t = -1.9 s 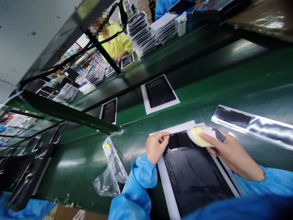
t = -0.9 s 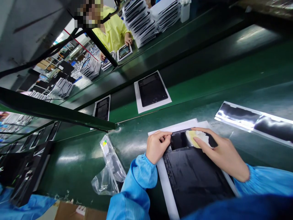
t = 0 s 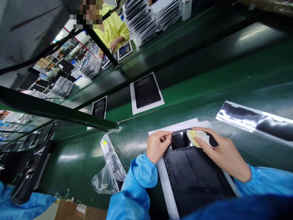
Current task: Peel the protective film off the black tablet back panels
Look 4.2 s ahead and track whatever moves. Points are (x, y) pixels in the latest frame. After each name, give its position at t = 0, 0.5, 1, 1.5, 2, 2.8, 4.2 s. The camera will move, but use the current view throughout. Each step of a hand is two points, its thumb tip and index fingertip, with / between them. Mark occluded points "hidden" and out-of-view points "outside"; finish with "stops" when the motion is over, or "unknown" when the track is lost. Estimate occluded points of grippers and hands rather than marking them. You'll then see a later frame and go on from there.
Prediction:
yellow and white padded scraper: (201, 139) (200, 139) (200, 139) (200, 140) (199, 140) (188, 141) (221, 136)
left hand: (168, 136)/(173, 134) (170, 138)/(172, 133) (170, 138)/(172, 134) (170, 138)/(172, 134) (171, 138)/(172, 133) (167, 154)/(173, 148) (182, 150)/(190, 144)
right hand: (198, 140)/(193, 130) (197, 141)/(192, 131) (197, 141)/(192, 131) (197, 140)/(192, 131) (197, 141)/(192, 132) (183, 143)/(179, 134) (218, 137)/(213, 125)

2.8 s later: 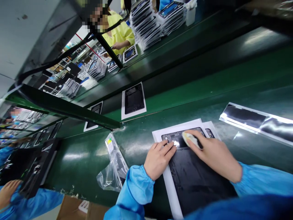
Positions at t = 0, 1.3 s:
yellow and white padded scraper: (191, 140) (224, 136)
left hand: (171, 152)/(176, 148) (185, 149)/(194, 144)
right hand: (187, 142)/(183, 134) (220, 136)/(216, 125)

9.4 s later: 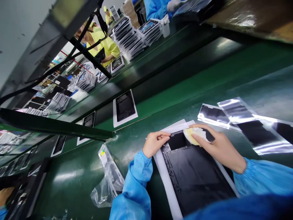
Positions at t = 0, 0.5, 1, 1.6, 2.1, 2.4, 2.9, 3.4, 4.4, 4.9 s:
yellow and white padded scraper: hidden hidden (196, 136) (195, 138) (194, 138) (194, 138) (194, 138) (194, 139) (194, 142) (213, 136)
left hand: (169, 137)/(171, 135) (169, 138)/(171, 136) (169, 137)/(171, 136) (169, 138)/(171, 136) (169, 138)/(171, 136) (169, 138)/(170, 137) (168, 140)/(167, 138) (168, 146)/(171, 138) (170, 148)/(178, 143) (187, 145)/(191, 137)

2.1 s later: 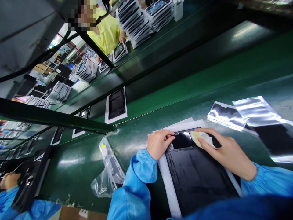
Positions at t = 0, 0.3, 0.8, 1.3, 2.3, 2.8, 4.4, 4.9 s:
yellow and white padded scraper: (204, 140) (204, 140) (204, 140) (203, 141) (203, 144) (226, 139) (277, 144) outside
black film strip: (184, 140) (184, 140) (184, 140) (184, 141) (186, 139) (186, 139) (195, 88) hidden
black tablet back panel on white sheet: (199, 174) (199, 174) (199, 174) (199, 174) (199, 174) (199, 174) (182, 115) (143, 93)
left hand: (173, 137)/(175, 135) (173, 137)/(174, 135) (172, 139)/(170, 136) (171, 144)/(175, 137) (174, 147)/(182, 142) (193, 146)/(198, 137) (163, 119)/(163, 118) (153, 93)/(151, 89)
right hand: (200, 140)/(196, 133) (201, 140)/(196, 132) (200, 140)/(196, 133) (201, 141)/(197, 132) (203, 146)/(197, 137) (230, 134)/(219, 131) outside/(286, 117) outside

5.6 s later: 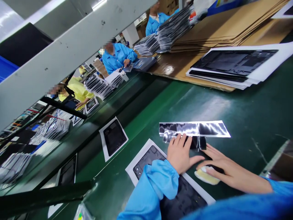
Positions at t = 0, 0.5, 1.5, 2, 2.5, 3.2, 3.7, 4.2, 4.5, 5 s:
yellow and white padded scraper: (208, 175) (222, 164) (163, 168) (153, 149) (152, 154) stops
black film strip: (195, 143) (168, 134) (155, 163) (149, 160) (149, 161) stops
left hand: (202, 156)/(192, 136) (171, 138)/(175, 128) (145, 164)/(148, 162) (138, 165)/(141, 161) stops
right hand: (206, 171)/(199, 167) (222, 164)/(211, 156) (163, 164)/(156, 161) (151, 150)/(149, 145) (150, 156)/(148, 150) stops

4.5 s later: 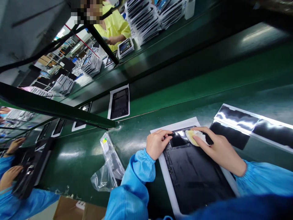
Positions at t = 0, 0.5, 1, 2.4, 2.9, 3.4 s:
yellow and white padded scraper: (198, 137) (198, 137) (197, 137) (191, 140) (220, 131) (220, 133)
left hand: (170, 136)/(173, 134) (170, 137)/(172, 133) (170, 137)/(172, 133) (166, 149)/(175, 146) (187, 146)/(195, 138) (177, 128)/(174, 124)
right hand: (196, 138)/(191, 131) (196, 138)/(191, 131) (195, 138)/(192, 131) (192, 138)/(187, 131) (218, 129)/(215, 119) (224, 130)/(210, 123)

